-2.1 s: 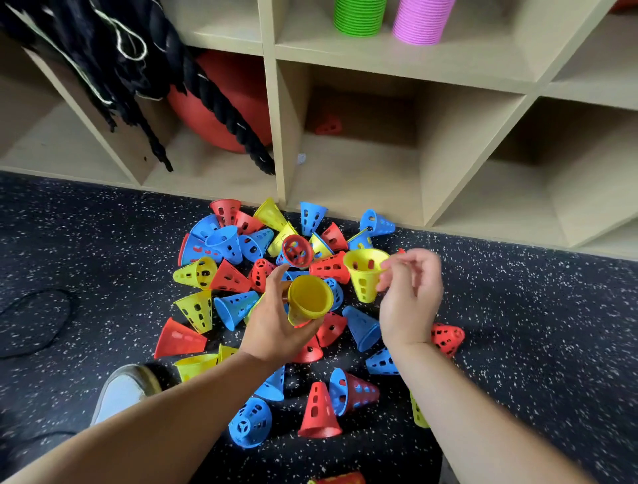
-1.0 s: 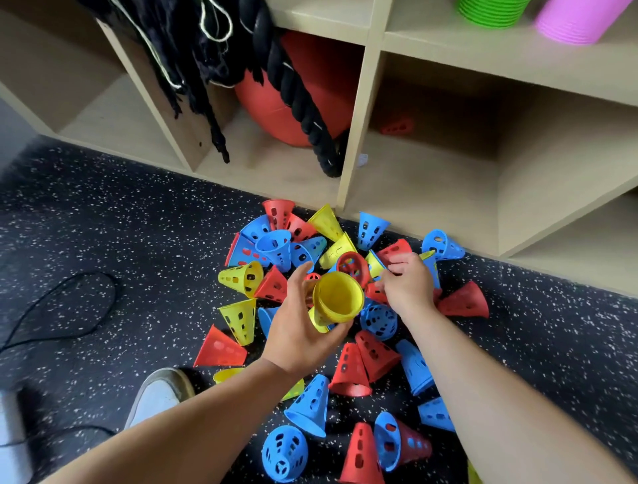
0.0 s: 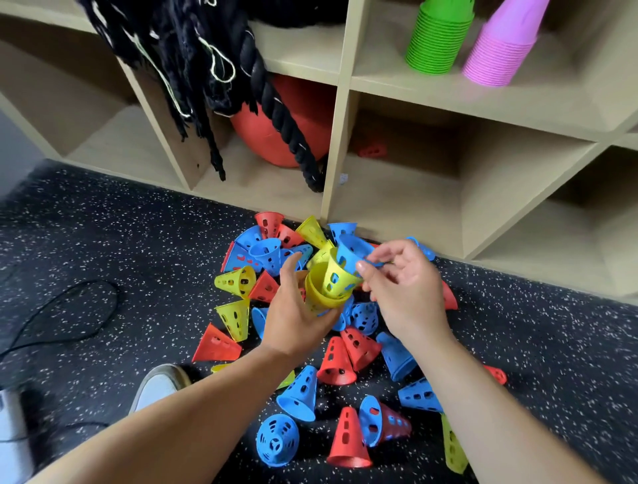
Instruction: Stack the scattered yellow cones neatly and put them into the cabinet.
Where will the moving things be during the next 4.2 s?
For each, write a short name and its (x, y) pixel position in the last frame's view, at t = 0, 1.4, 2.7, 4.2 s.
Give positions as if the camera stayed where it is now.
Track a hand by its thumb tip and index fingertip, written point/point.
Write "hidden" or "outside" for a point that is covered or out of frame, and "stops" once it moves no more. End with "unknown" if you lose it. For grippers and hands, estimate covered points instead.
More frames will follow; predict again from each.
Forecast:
stack of yellow cones: (324, 290) (288, 270) (275, 280) (262, 290)
yellow cone: hidden (299, 318) (299, 318) (307, 275)
blue cone: hidden (313, 313) (313, 313) (322, 262)
left hand: (344, 305)/(300, 252) (304, 287)/(265, 245) (291, 299)/(249, 255) (281, 308)/(235, 264)
right hand: (360, 264)/(373, 258) (335, 249)/(338, 238) (329, 249)/(333, 241) (331, 278)/(337, 276)

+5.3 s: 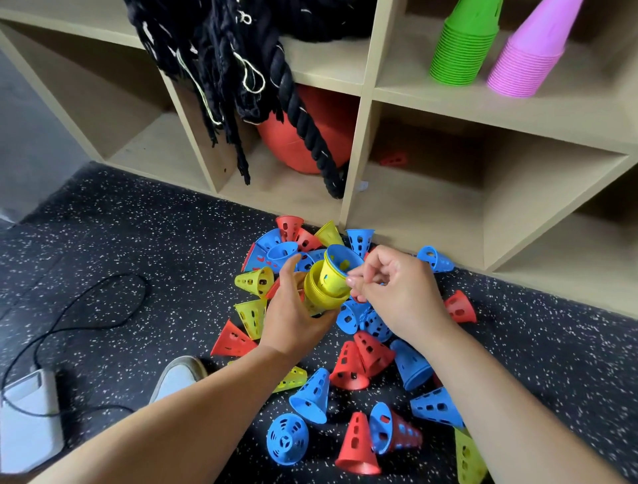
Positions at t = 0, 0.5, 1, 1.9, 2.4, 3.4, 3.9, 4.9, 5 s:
stack of yellow cones: (322, 289) (330, 282) (324, 280) (220, 262) (200, 263) (213, 273) (208, 267) (239, 297) (242, 291)
blue cone: (343, 260) (360, 262) (387, 286) hidden hidden hidden hidden hidden hidden
yellow cone: (255, 281) (255, 281) (255, 281) (255, 281) (255, 281) (255, 281) (250, 276) (238, 268) (247, 267)
left hand: (341, 308)/(302, 255) (346, 303)/(308, 252) (337, 301)/(297, 254) (239, 278)/(195, 247) (218, 279)/(175, 248) (228, 293)/(187, 255) (221, 287)/(182, 249) (255, 314)/(218, 266) (257, 311)/(217, 262)
right hand: (355, 279)/(371, 286) (384, 252)/(398, 259) (409, 269)/(413, 267) (341, 264)/(335, 260) (247, 300)/(246, 290) (274, 262)/(272, 257) (240, 278)/(250, 270) (257, 276)/(252, 270) (258, 284)/(253, 274)

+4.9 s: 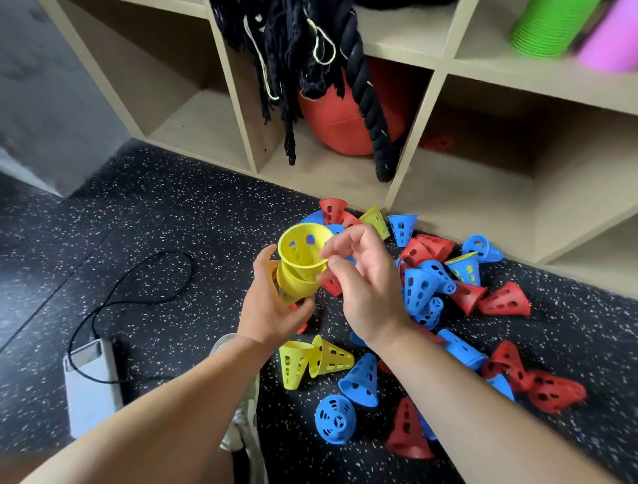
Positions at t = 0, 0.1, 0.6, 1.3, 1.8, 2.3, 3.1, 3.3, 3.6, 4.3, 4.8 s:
stack of yellow cones: (297, 278) (301, 273) (285, 278) (295, 297) (281, 290) (263, 294) (371, 311) (395, 308) (408, 324) (476, 369) (474, 377)
yellow cone: (329, 357) (329, 357) (326, 356) (350, 250) hidden hidden hidden hidden hidden hidden hidden
yellow cone: (294, 363) (294, 363) (294, 363) (294, 363) (294, 363) (305, 355) (390, 282) hidden hidden hidden hidden
yellow cone: (534, 455) (534, 455) (534, 455) (534, 455) (534, 455) (534, 455) (534, 455) (534, 455) (534, 455) (548, 448) (549, 386)
left hand: (313, 296)/(277, 246) (315, 293)/(277, 243) (299, 301)/(257, 252) (307, 323)/(269, 267) (298, 316)/(251, 265) (275, 321)/(234, 270) (385, 335)/(353, 274) (400, 343)/(368, 276) (410, 357)/(382, 288) (477, 406)/(455, 329) (483, 411)/(457, 332)
right hand: (334, 257)/(330, 251) (332, 266)/(325, 255) (333, 358)/(321, 348) (374, 268)/(373, 264) (337, 326)/(327, 313) (308, 346)/(301, 336) (409, 318)/(412, 312) (449, 316)/(453, 291) (518, 341)/(517, 334) (552, 440)/(547, 440) (565, 392)/(569, 382)

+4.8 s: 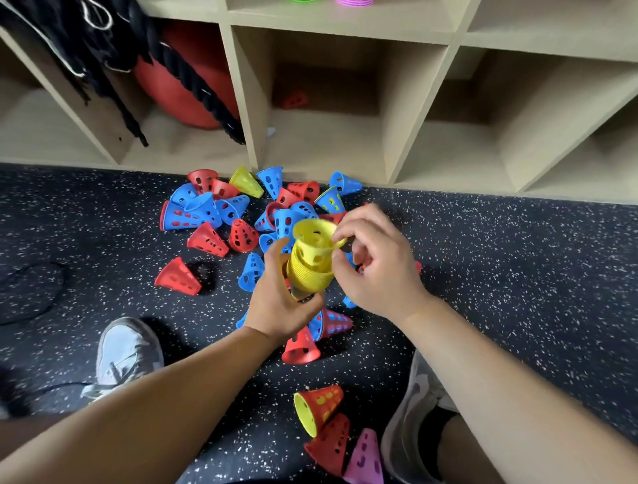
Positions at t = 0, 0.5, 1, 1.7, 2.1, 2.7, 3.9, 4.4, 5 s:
stack of yellow cones: (309, 270) (285, 276) (281, 312) (279, 320) (285, 306) (268, 291) (272, 310) (280, 303) (223, 215)
yellow cone: (305, 413) (306, 412) (314, 401) (343, 316) (340, 265) (352, 260) hidden hidden hidden
red cone: (324, 404) (325, 402) (327, 399) (317, 323) (311, 274) (335, 267) (321, 282) stops
left hand: (321, 293)/(289, 240) (295, 305)/(260, 252) (286, 343)/(256, 285) (288, 352)/(256, 289) (291, 330)/(261, 271) (277, 320)/(248, 267) (281, 338)/(251, 277) (290, 329)/(270, 282) (240, 233)/(212, 200)
right hand: (343, 248)/(342, 240) (301, 399)/(319, 384) (315, 403)/(320, 394) (355, 317)/(356, 319) (336, 266)/(326, 273) (359, 269)/(353, 275) (325, 307)/(316, 301) (316, 287)/(309, 281) (264, 176)/(259, 165)

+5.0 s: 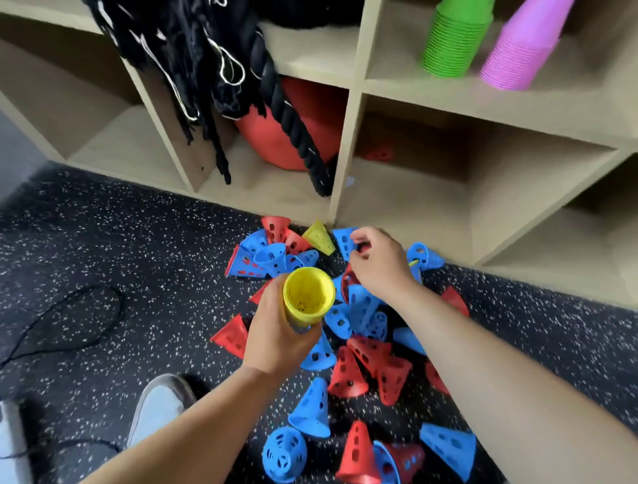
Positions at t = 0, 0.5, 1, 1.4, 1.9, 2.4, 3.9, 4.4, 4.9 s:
stack of yellow cones: (308, 295) (292, 268) (289, 276) (315, 299) (330, 311) (320, 289) (364, 275) (426, 200) (637, 42)
yellow cone: (318, 237) (306, 234) (317, 211) hidden hidden hidden hidden hidden hidden
yellow cone: (413, 263) (413, 263) (413, 263) (413, 263) (413, 263) (400, 271) hidden hidden hidden
left hand: (322, 318)/(302, 279) (308, 294)/(287, 253) (310, 298)/(285, 261) (331, 326)/(308, 284) (340, 337)/(319, 297) (335, 314)/(310, 278) (371, 308)/(329, 253) (432, 229)/(391, 180) outside
right hand: (355, 250)/(350, 236) (321, 234)/(301, 226) (330, 207)/(332, 202) (377, 260)/(373, 251) (436, 288)/(424, 277) (422, 273)/(411, 278) (400, 306)/(394, 253) (418, 259)/(467, 180) (565, 113)/(608, 78)

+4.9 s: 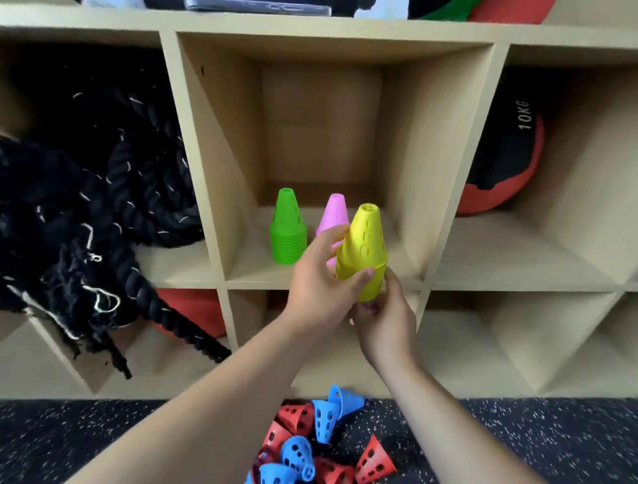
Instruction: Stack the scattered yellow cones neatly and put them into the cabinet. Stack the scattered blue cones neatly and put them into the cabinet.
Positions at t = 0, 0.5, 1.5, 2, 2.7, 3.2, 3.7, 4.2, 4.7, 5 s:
stack of yellow cones: (363, 252) (376, 235) (381, 230) (381, 230) (381, 230) (381, 230) (381, 230) (381, 230) (381, 230) hidden
left hand: (372, 271)/(354, 229) (375, 247)/(365, 228) (351, 278)/(355, 242) (230, 432)/(235, 383) outside outside outside outside outside outside
right hand: (350, 293)/(368, 266) (368, 265)/(384, 264) (378, 274)/(392, 240) (323, 415)/(320, 370) outside outside outside outside outside outside

